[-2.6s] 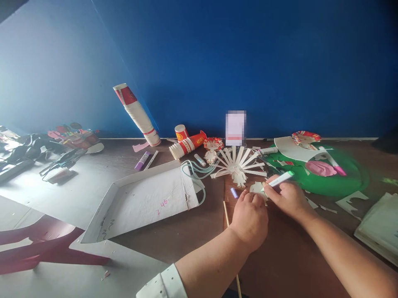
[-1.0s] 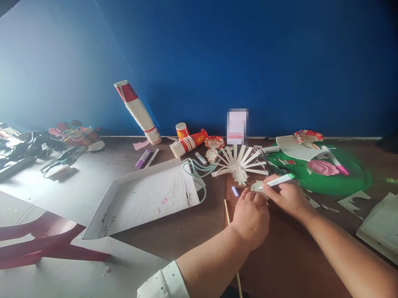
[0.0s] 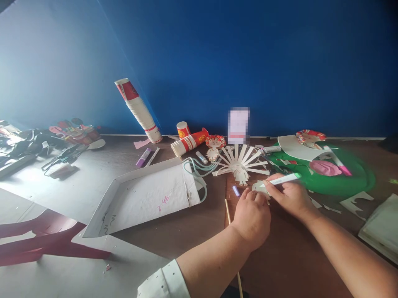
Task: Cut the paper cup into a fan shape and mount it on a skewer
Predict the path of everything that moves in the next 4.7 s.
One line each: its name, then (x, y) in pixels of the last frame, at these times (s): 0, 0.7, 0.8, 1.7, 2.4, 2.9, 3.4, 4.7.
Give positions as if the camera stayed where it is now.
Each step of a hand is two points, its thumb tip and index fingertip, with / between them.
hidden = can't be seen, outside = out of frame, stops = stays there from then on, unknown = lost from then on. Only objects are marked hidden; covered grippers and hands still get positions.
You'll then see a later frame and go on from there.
white marker with green end: (284, 180) (280, 180) (280, 180) (282, 179) (280, 179) (284, 179) (282, 189) (289, 189)
left hand: (266, 212)/(265, 205) (266, 212)/(266, 203) (267, 212)/(266, 204) (267, 211)/(266, 205) (267, 211)/(265, 204) (267, 211)/(266, 205) (265, 210)/(267, 200) (257, 185)/(248, 189)
right hand: (266, 181)/(267, 185) (265, 183)/(265, 185) (264, 182)/(264, 185) (265, 181)/(265, 183) (264, 181)/(264, 182) (266, 180)/(264, 179) (269, 186)/(272, 184) (272, 182)/(271, 176)

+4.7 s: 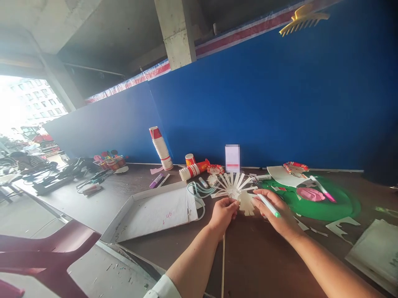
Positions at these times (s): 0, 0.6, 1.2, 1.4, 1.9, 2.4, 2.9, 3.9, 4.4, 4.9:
small white notched paper cutout: (247, 204) (245, 203) (243, 203) (244, 202) (246, 202) (244, 203) (244, 203) (244, 203) (250, 209) (257, 219)
left hand: (242, 200)/(238, 207) (240, 199)/(236, 205) (239, 197)/(236, 202) (239, 198)/(237, 202) (243, 202)/(242, 201) (240, 200)/(237, 205) (239, 200)/(237, 204) (238, 201)/(237, 204) (242, 207)/(244, 208) (250, 216)/(255, 212)

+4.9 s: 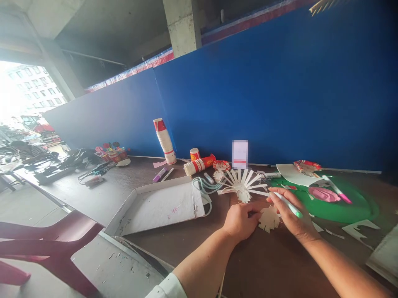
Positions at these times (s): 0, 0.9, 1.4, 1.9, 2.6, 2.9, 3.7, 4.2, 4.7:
white marker with green end: (287, 204) (284, 207) (284, 207) (284, 208) (283, 208) (283, 207) (282, 208) (279, 211) (278, 213)
small white notched paper cutout: (269, 219) (261, 209) (261, 209) (259, 206) (257, 204) (257, 203) (257, 204) (255, 207) (253, 209)
left hand: (260, 215)/(266, 211) (253, 207)/(254, 208) (252, 206)/(253, 208) (251, 204)/(252, 206) (250, 202)/(250, 205) (251, 202)/(251, 204) (251, 202)/(251, 204) stops
right hand: (270, 192)/(269, 191) (267, 198)/(266, 193) (267, 198)/(266, 193) (267, 198)/(267, 193) (265, 199)/(265, 194) (266, 199)/(265, 193) (266, 201)/(265, 195) (263, 204)/(261, 198) (261, 206)/(259, 200)

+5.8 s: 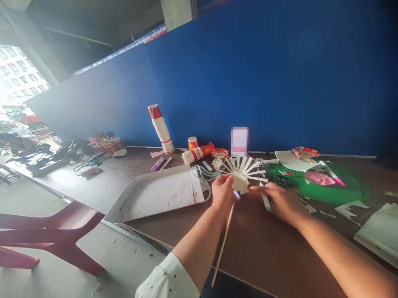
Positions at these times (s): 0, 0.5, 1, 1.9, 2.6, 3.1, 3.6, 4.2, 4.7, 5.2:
white marker with green end: (265, 197) (255, 200) stops
small white notched paper cutout: (240, 185) (231, 180) (245, 182) (244, 178) (242, 180) (243, 180) (243, 181) (243, 181) (244, 181) (237, 178)
dark-handled scissors: (278, 176) (278, 176) (276, 172) (271, 173) (268, 181) (269, 184) (268, 185) (268, 186) (268, 187) (273, 181)
right hand: (264, 196)/(252, 190) (275, 184)/(266, 174) (278, 182)/(275, 180) (257, 178)/(252, 172) (262, 184)/(252, 182) (262, 189)/(252, 184) stops

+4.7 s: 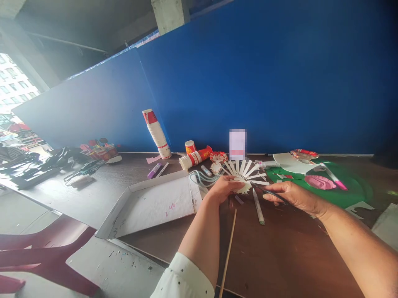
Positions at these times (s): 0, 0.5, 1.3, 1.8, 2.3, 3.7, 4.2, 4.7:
small white notched paper cutout: (244, 186) (237, 183) (223, 175) hidden hidden hidden hidden hidden
dark-handled scissors: (271, 193) (276, 186) (281, 177) stops
small white tube: (206, 171) (206, 171) (206, 171) (206, 171) (203, 161) hidden hidden hidden
left hand: (247, 184)/(246, 182) (241, 176)/(238, 175) (224, 168)/(222, 168) unknown

